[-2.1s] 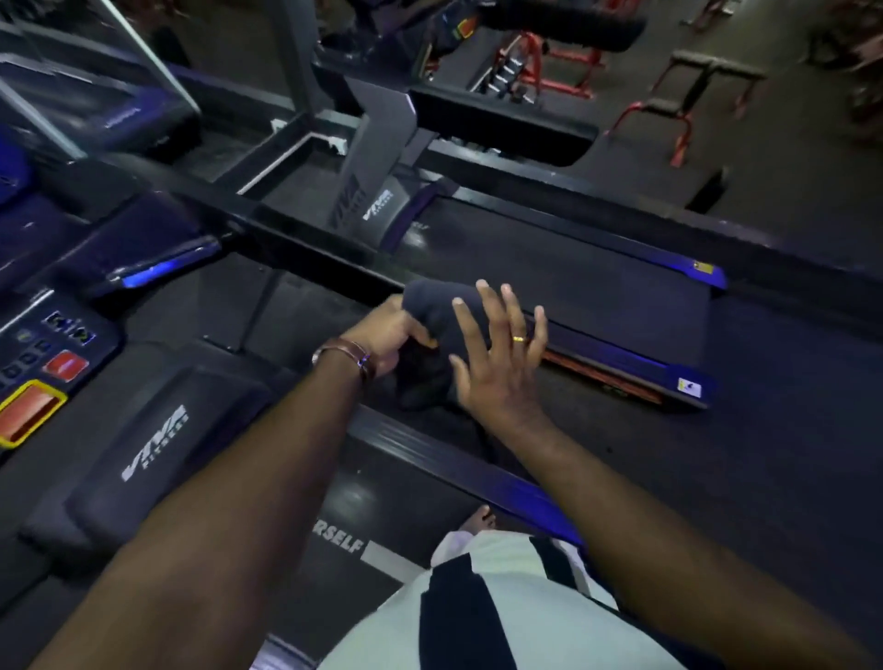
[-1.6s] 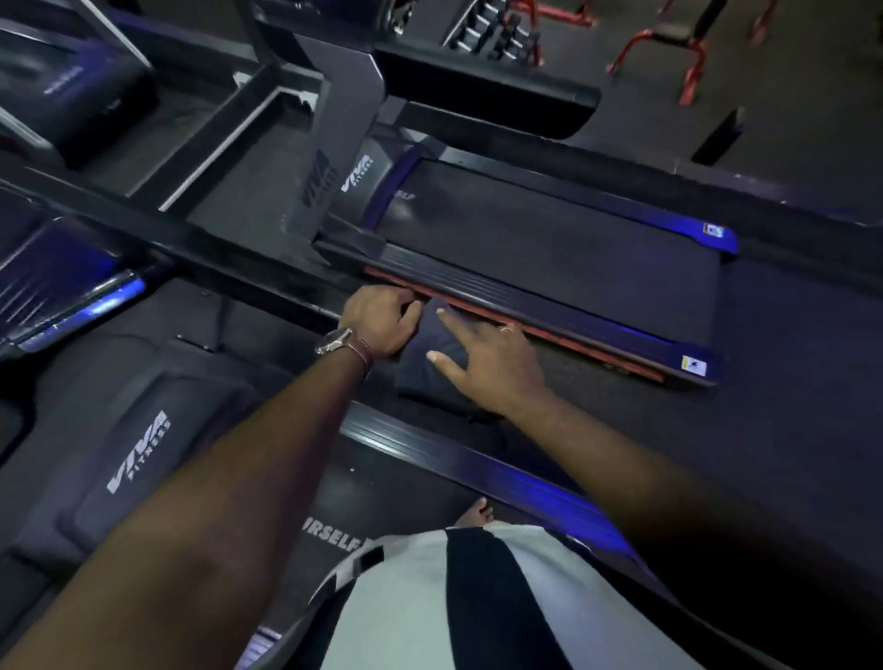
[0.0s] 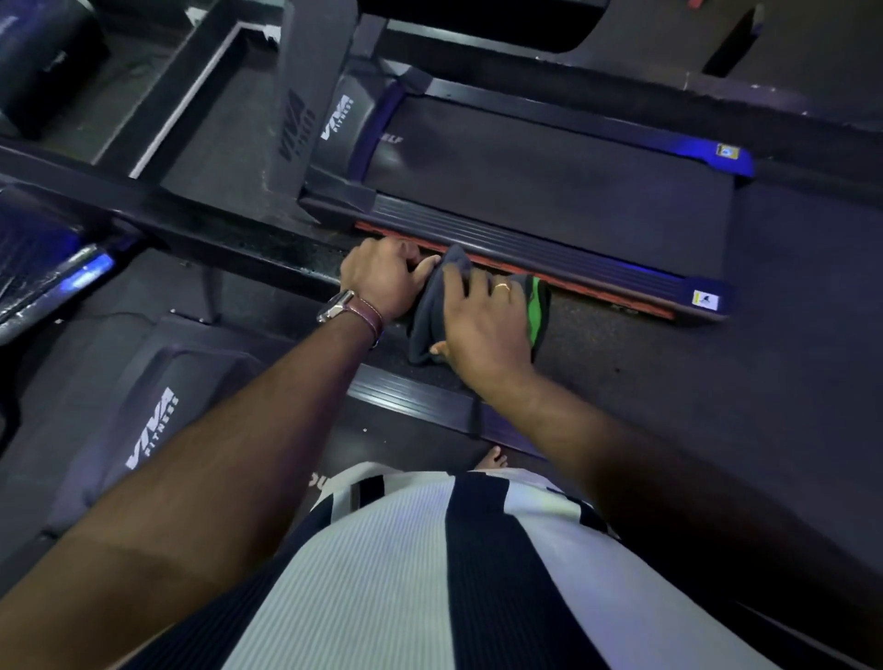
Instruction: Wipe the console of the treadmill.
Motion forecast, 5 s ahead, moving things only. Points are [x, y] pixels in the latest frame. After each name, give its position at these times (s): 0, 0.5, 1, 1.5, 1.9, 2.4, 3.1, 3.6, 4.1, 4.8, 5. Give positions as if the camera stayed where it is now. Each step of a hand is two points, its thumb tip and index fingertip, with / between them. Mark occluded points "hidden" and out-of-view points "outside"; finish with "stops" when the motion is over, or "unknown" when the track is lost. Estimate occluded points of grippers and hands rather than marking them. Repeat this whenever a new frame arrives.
dark grey and green cleaning cloth: [469, 304] [494, 323] [511, 363] [495, 362] [507, 332] [508, 327] [481, 305] [452, 286] [444, 283] [397, 292] [385, 292]
left hand: [435, 257]/[410, 268] [452, 279]/[434, 278] [457, 291]/[434, 285] [460, 294]/[437, 286] [458, 292]/[436, 287] [459, 292]/[440, 283] [433, 283]/[420, 282] [411, 260]/[392, 261] [373, 243]/[350, 250] [329, 230]/[314, 242] [308, 222]/[291, 233]
right hand: [457, 333]/[465, 276] [486, 325]/[542, 349] [524, 356]/[504, 323] [519, 355]/[494, 329] [539, 336]/[527, 330] [514, 330]/[508, 334] [452, 315]/[498, 292] [430, 261]/[455, 274] [431, 271]/[438, 288] [367, 296]/[379, 257] [368, 309]/[385, 267]

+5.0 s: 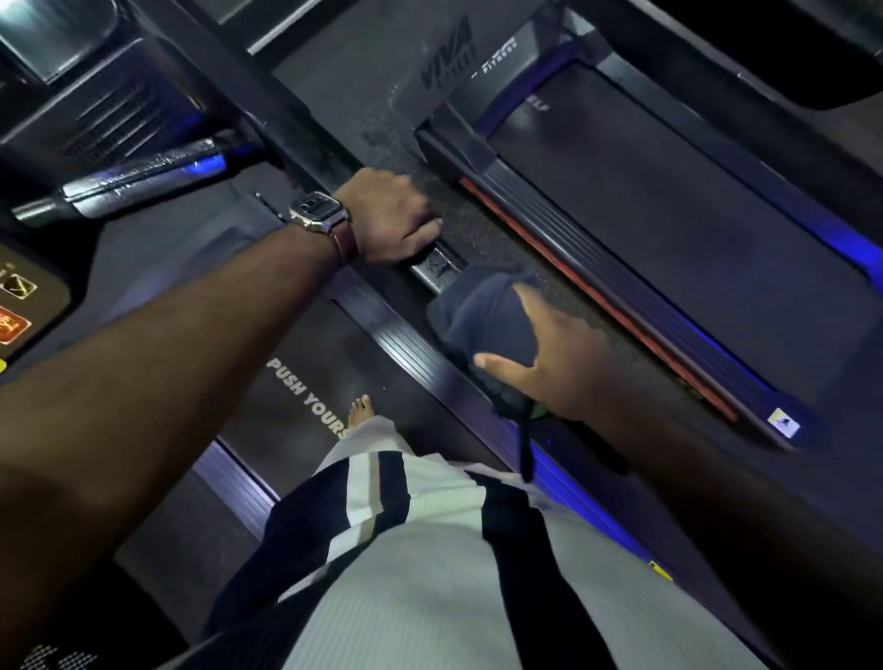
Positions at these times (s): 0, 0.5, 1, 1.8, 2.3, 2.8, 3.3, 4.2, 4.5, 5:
dark grey and green cleaning cloth: [490, 329] [482, 295] [462, 289] [459, 274] [412, 233] [437, 252] [368, 194] [353, 170] [307, 146] [279, 154]
left hand: [444, 218]/[417, 213] [430, 205]/[403, 203] [430, 203]/[404, 203] [401, 159]/[385, 166] [406, 144]/[381, 171] [406, 158]/[394, 162] [342, 119]/[339, 119] [276, 99]/[268, 81] [236, 109]/[235, 105] [229, 176]/[233, 142]
right hand: [466, 346]/[499, 296] [479, 314]/[481, 298] [434, 296]/[458, 288] [431, 250]/[467, 271] [383, 228]/[428, 230] [408, 235]/[430, 263] [336, 193]/[402, 201] [317, 157]/[346, 185] [335, 216]/[295, 143] [301, 217]/[270, 173]

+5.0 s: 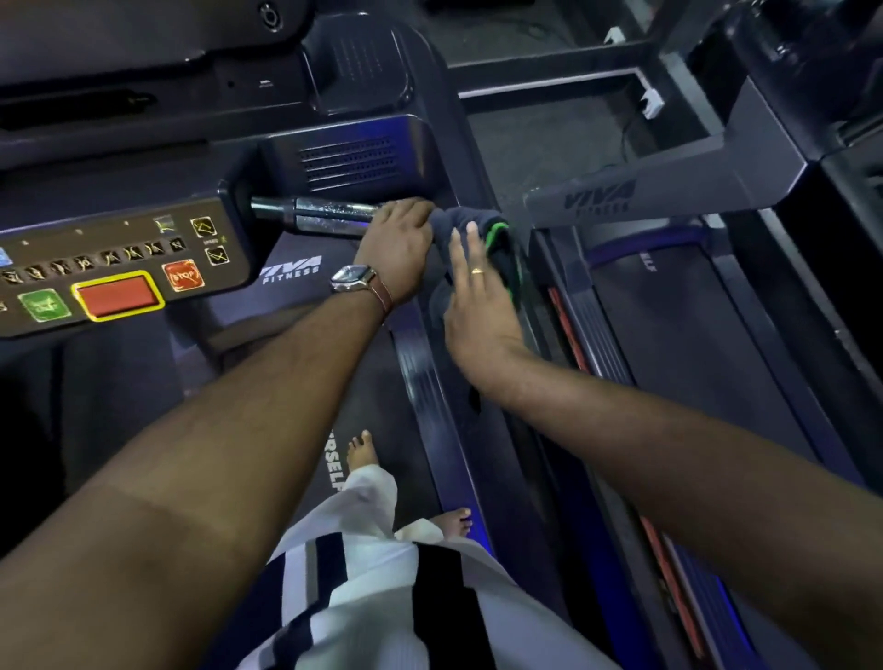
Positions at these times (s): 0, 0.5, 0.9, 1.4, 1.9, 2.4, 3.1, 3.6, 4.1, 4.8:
dark grey and green cleaning cloth: [469, 256] [471, 307] [498, 397] [512, 426] [509, 337] [489, 247] [454, 177] [424, 110] [419, 96] [447, 172]
left hand: [416, 246]/[432, 220] [427, 242]/[431, 208] [430, 247]/[430, 210] [435, 245]/[429, 210] [427, 235]/[426, 216] [432, 247]/[425, 220] [420, 224]/[421, 212] [425, 166]/[413, 133] [431, 181]/[406, 118] [390, 143]/[396, 146]
right hand: [456, 310]/[452, 264] [471, 365]/[454, 318] [498, 466]/[487, 432] [516, 475]/[507, 444] [482, 363]/[541, 298] [454, 274]/[477, 206] [440, 188]/[453, 131] [427, 85]/[461, 64] [421, 57]/[435, 63] [438, 206]/[433, 169]

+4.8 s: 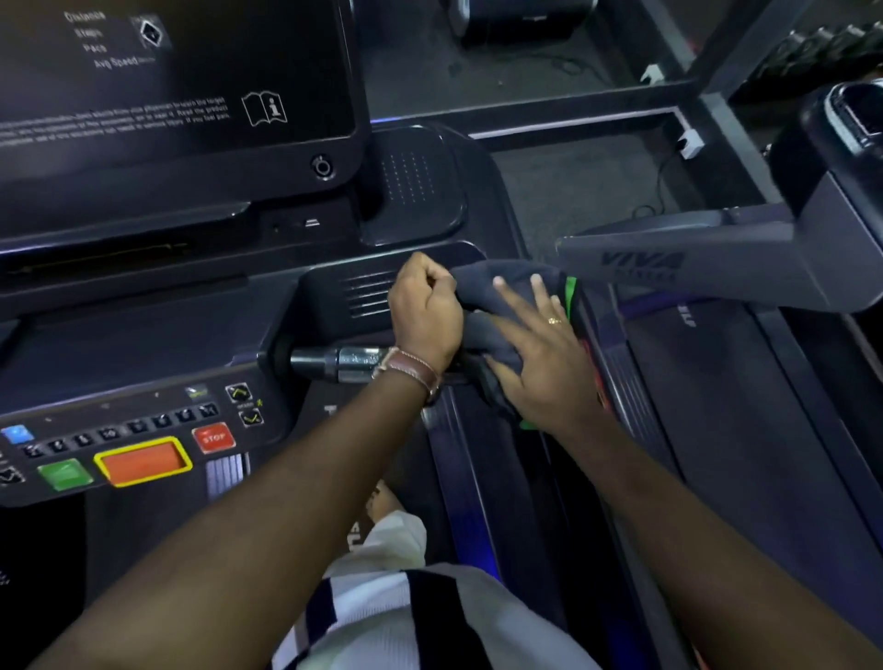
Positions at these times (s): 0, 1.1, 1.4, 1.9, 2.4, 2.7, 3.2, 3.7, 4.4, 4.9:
dark grey and green cleaning cloth: [504, 315] [409, 372] [381, 362] [367, 353] [415, 368] [426, 365] [403, 367] [331, 355] [248, 290] outside
left hand: [443, 281]/[449, 286] [322, 372]/[330, 353] [326, 376]/[310, 333] [293, 410]/[290, 325] [312, 387]/[304, 329] [308, 364]/[304, 330] [310, 375]/[321, 338] [277, 332]/[304, 322] [198, 287]/[175, 252] outside
right hand: [492, 349]/[488, 306] [420, 404]/[403, 338] [375, 402]/[375, 346] [325, 400]/[333, 352] [432, 397]/[417, 335] [459, 379]/[432, 335] [408, 395]/[395, 337] [299, 388]/[328, 337] [223, 274]/[224, 273] outside

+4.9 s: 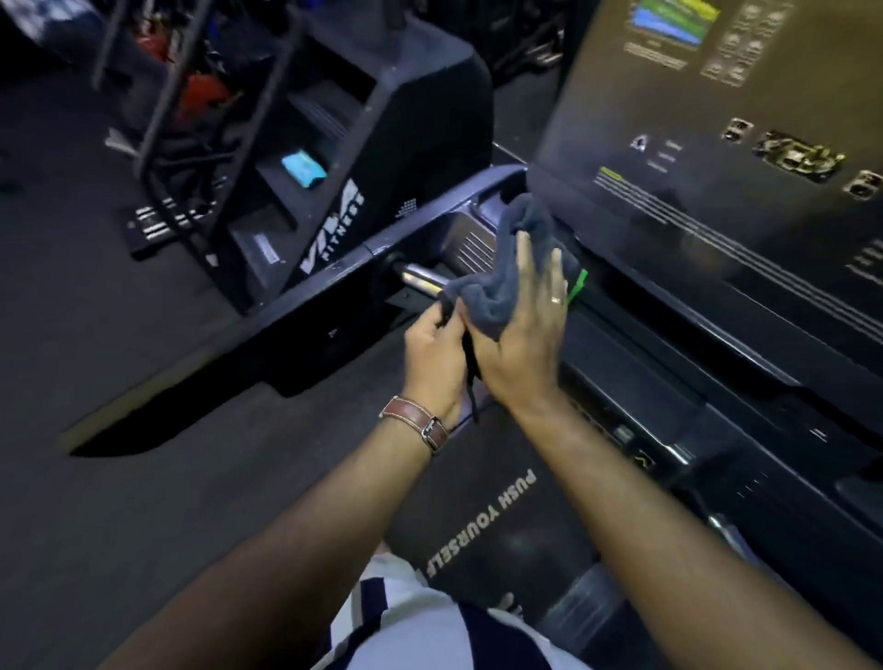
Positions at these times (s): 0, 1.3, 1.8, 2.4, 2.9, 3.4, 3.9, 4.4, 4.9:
dark grey and green cleaning cloth: [510, 269] [432, 275] [435, 276] [409, 283] [405, 274] [459, 292] [435, 276] [373, 249] [360, 257]
left hand: [468, 301]/[476, 299] [397, 271]/[414, 278] [394, 269]/[414, 281] [389, 284]/[403, 282] [384, 275]/[397, 274] [400, 268]/[413, 278] [393, 256]/[401, 275] [332, 262]/[340, 266] [303, 306]/[291, 292]
right hand: [459, 299]/[525, 241] [416, 288]/[433, 265] [440, 300]/[445, 269] [382, 279]/[414, 270] [398, 283]/[413, 267] [423, 294]/[463, 295] [425, 302]/[428, 263] [358, 296]/[360, 241] [316, 260]/[345, 254]

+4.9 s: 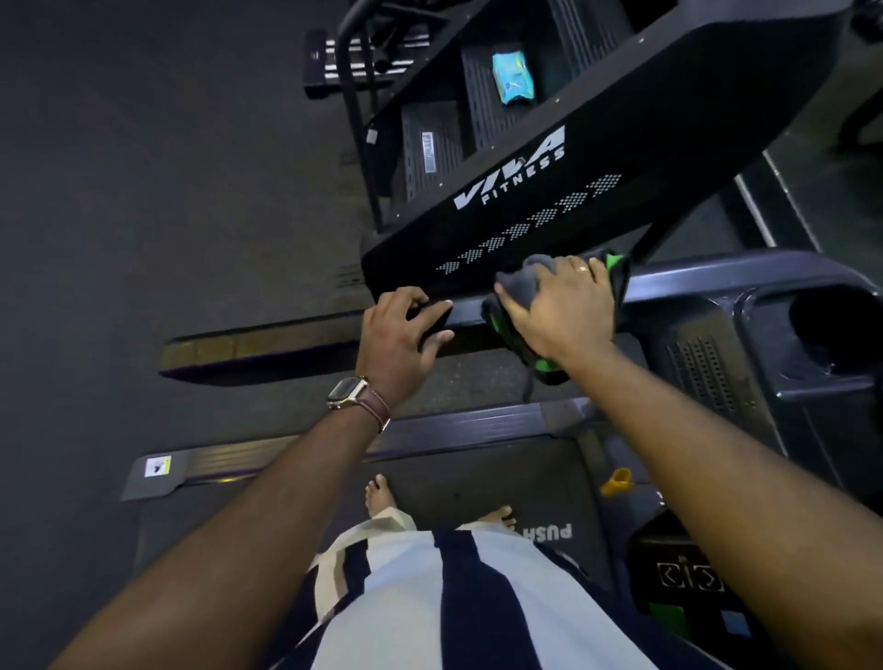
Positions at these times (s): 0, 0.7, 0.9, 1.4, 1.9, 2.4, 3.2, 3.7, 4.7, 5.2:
dark grey and green cleaning cloth: [545, 301] [458, 299] [500, 294] [453, 315] [507, 326] [516, 342] [488, 349] [453, 308] [433, 300] [385, 302]
left hand: [447, 332]/[442, 304] [445, 334]/[409, 311] [445, 337]/[403, 316] [436, 341]/[403, 317] [419, 352]/[403, 319] [403, 351]/[400, 315] [387, 356]/[403, 316] [390, 347]/[385, 325] [383, 336]/[327, 335] [316, 301]/[304, 310]
right hand: [491, 285]/[526, 282] [417, 287]/[438, 301] [447, 284]/[469, 292] [428, 295]/[445, 288] [463, 354]/[500, 302] [472, 322]/[513, 328] [457, 333]/[506, 328] [410, 312]/[430, 299] [377, 304]/[385, 313] [333, 306]/[354, 317]

